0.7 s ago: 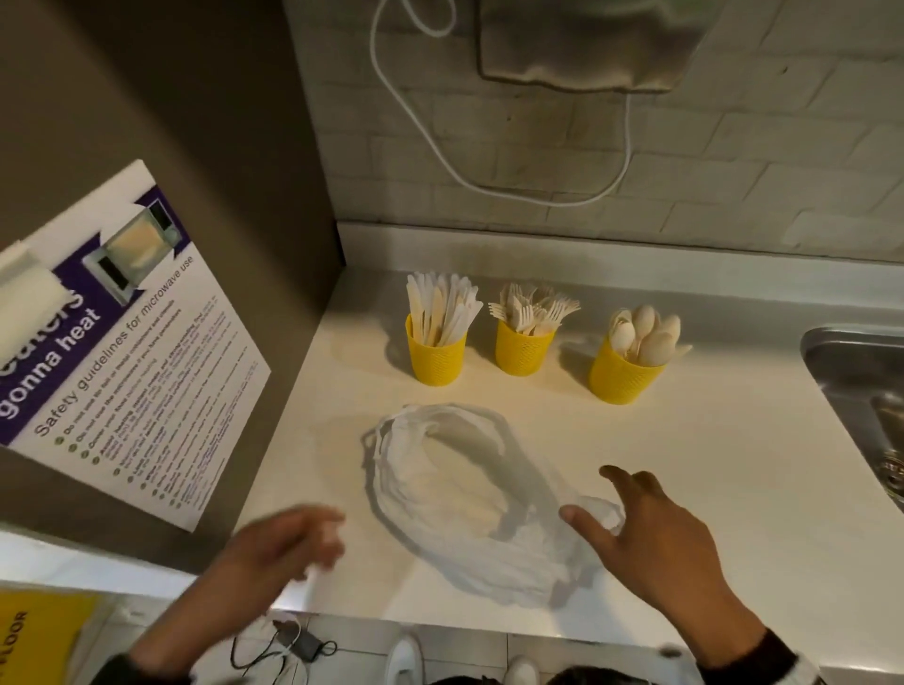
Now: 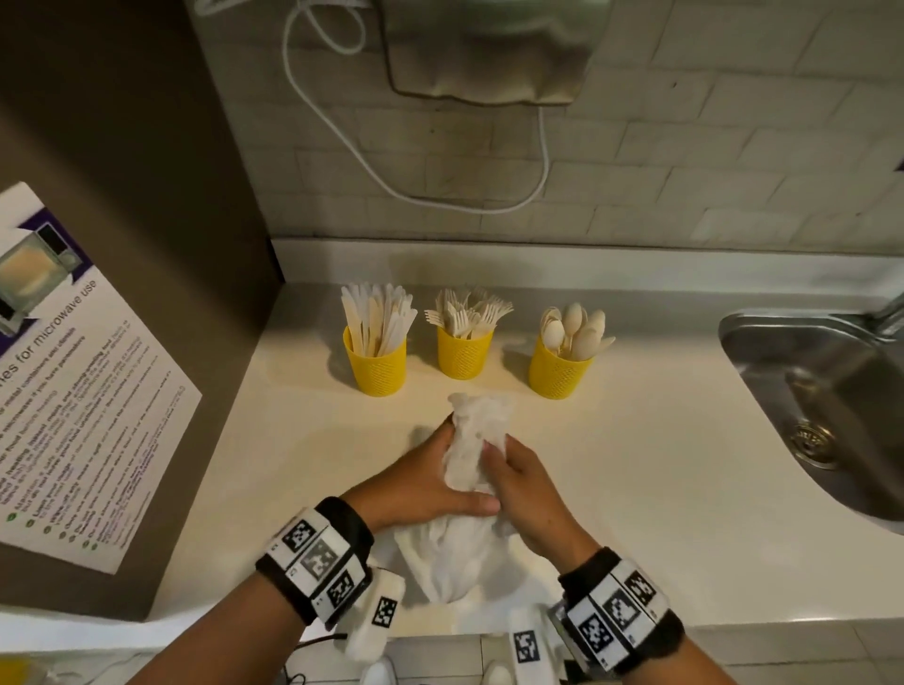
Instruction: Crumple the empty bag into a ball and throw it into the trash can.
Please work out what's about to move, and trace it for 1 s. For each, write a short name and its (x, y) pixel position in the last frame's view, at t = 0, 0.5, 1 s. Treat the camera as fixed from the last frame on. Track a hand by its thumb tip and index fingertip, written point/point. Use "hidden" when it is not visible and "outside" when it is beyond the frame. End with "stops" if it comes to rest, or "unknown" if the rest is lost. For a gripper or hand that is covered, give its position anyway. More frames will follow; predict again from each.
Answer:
white plastic bag: (459, 501) (466, 434) (430, 409)
left hand: (495, 494)/(488, 425) (464, 413)/(474, 393) (423, 376)/(438, 359)
right hand: (487, 440)/(465, 440) (456, 450)/(460, 399) (407, 439)/(440, 354)

